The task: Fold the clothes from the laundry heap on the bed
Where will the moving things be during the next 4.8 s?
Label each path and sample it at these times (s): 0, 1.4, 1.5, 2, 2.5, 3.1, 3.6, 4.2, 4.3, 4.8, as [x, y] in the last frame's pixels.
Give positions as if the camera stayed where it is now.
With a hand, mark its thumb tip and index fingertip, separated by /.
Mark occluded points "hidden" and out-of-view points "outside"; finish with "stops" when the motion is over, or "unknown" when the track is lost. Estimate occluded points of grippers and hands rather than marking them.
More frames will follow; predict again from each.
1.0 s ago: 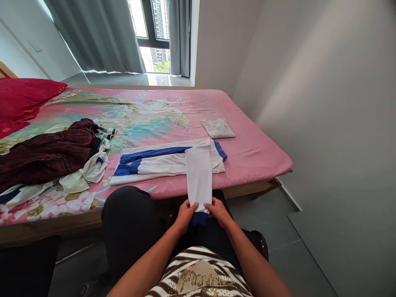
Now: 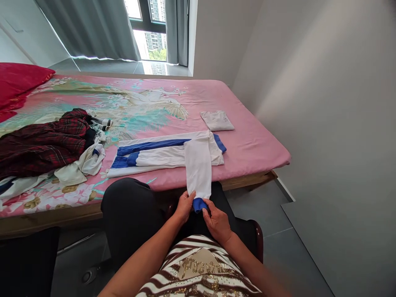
white polo shirt with blue collar and cuffs: [177, 155] [177, 154] [177, 155] [174, 152] [167, 151] [170, 151] [172, 156] [168, 153] [168, 152] [166, 156]
left hand: [197, 190]/[197, 191] [198, 194]/[194, 194] [195, 194]/[189, 192] [192, 203]/[199, 196] [179, 194]/[186, 182] [148, 141]/[155, 144] [128, 145]/[129, 152] [125, 146]/[122, 144] [132, 144]/[134, 142] [183, 149]/[184, 143]
right hand: [206, 209]/[203, 200] [202, 202]/[200, 201] [203, 200]/[200, 200] [203, 191]/[198, 197] [211, 148]/[205, 140] [202, 139]/[201, 141] [200, 136]/[199, 135] [194, 138]/[192, 136] [197, 135]/[196, 135] [194, 131]/[198, 136]

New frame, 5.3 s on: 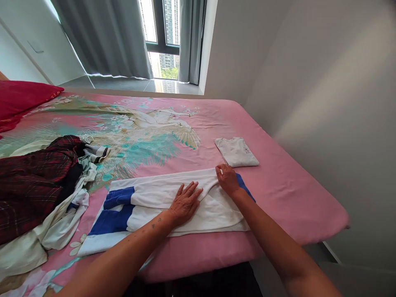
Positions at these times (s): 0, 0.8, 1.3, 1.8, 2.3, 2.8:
white polo shirt with blue collar and cuffs: [174, 205] [191, 206] [190, 210] [186, 211] [186, 216] [187, 214]
left hand: [197, 201]/[203, 190] [161, 203]/[161, 189] [119, 221]/[114, 226] [129, 214]/[124, 224] [116, 220]/[118, 214] [93, 228]/[103, 218]
right hand: [216, 168]/[215, 168] [191, 198]/[195, 185] [191, 197]/[196, 186] [197, 196]/[199, 185] [196, 195]/[195, 187] [143, 229]/[144, 213]

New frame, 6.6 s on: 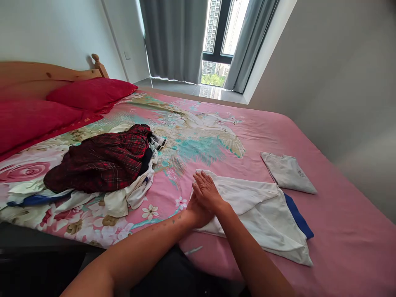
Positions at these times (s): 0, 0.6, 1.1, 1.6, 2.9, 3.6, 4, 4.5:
white polo shirt with blue collar and cuffs: [251, 212] [248, 211] [251, 212] [249, 213] [276, 205] [281, 208] [288, 212] [283, 209]
left hand: [212, 205]/[214, 188] [217, 214]/[212, 189] [217, 213]/[213, 191] [182, 197]/[186, 187] [296, 215]/[287, 197] [299, 215]/[290, 197] [300, 210]/[289, 197] [305, 231]/[297, 210]
right hand: [196, 185]/[194, 176] [211, 175]/[210, 173] [215, 172]/[216, 171] [201, 196]/[202, 185] unknown

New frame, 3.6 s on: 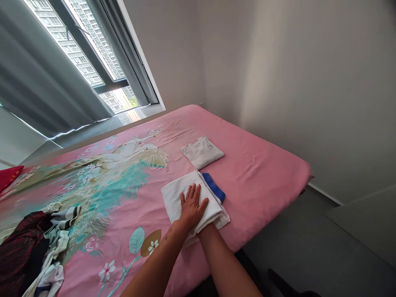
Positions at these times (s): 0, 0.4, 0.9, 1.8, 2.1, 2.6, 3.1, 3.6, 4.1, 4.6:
white polo shirt with blue collar and cuffs: [194, 201] [194, 204] [192, 204] [193, 206] [195, 206] [193, 209] [192, 209] [191, 212] [190, 214] [128, 194]
left hand: [206, 198]/[200, 185] [203, 194]/[200, 185] [210, 211]/[203, 194] [181, 269]/[171, 259] [182, 255]/[177, 243] [178, 256]/[175, 241] [179, 244]/[172, 242] [178, 242]/[177, 245] [180, 243]/[181, 236] [105, 231]/[114, 215]

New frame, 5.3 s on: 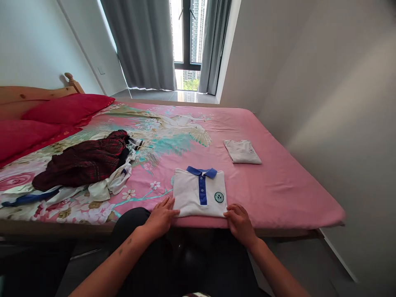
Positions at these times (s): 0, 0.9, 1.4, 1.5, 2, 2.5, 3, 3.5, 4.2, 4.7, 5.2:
white polo shirt with blue collar and cuffs: [200, 192] [200, 193] [200, 197] [200, 196] [199, 197] [200, 198] [201, 198] [200, 198] [201, 202] stops
left hand: [167, 218]/[180, 213] [191, 218]/[198, 210] [190, 221]/[197, 216] [192, 218]/[199, 212] [183, 209]/[177, 198] [177, 207]/[173, 212] [177, 211]/[173, 214] [180, 210]/[177, 215] [179, 218]/[177, 220] [179, 217]/[178, 220] unknown
right hand: [232, 216]/[225, 216] [216, 218]/[211, 209] [216, 222]/[212, 220] [215, 219]/[211, 217] [225, 205]/[226, 198] [225, 206]/[227, 211] [225, 210]/[227, 215] [223, 209]/[224, 214] [227, 215]/[227, 219] [227, 213]/[225, 216] [229, 213]/[228, 218]

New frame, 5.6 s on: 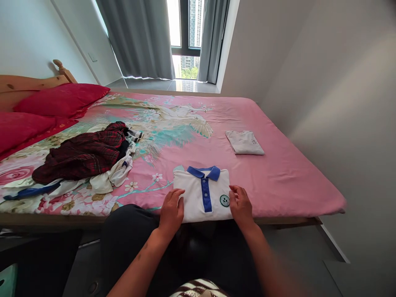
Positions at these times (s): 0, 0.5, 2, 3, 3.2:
white polo shirt with blue collar and cuffs: [203, 195] [200, 194] [225, 181] [248, 159] [248, 159]
left hand: [182, 198]/[184, 190] [199, 194]/[186, 177] [208, 177]/[207, 177] [226, 162]/[220, 160] [253, 159]/[250, 162]
right hand: [231, 192]/[230, 187] [210, 188]/[216, 176] [247, 175]/[242, 168] [260, 145]/[261, 146] [260, 136]/[263, 138]

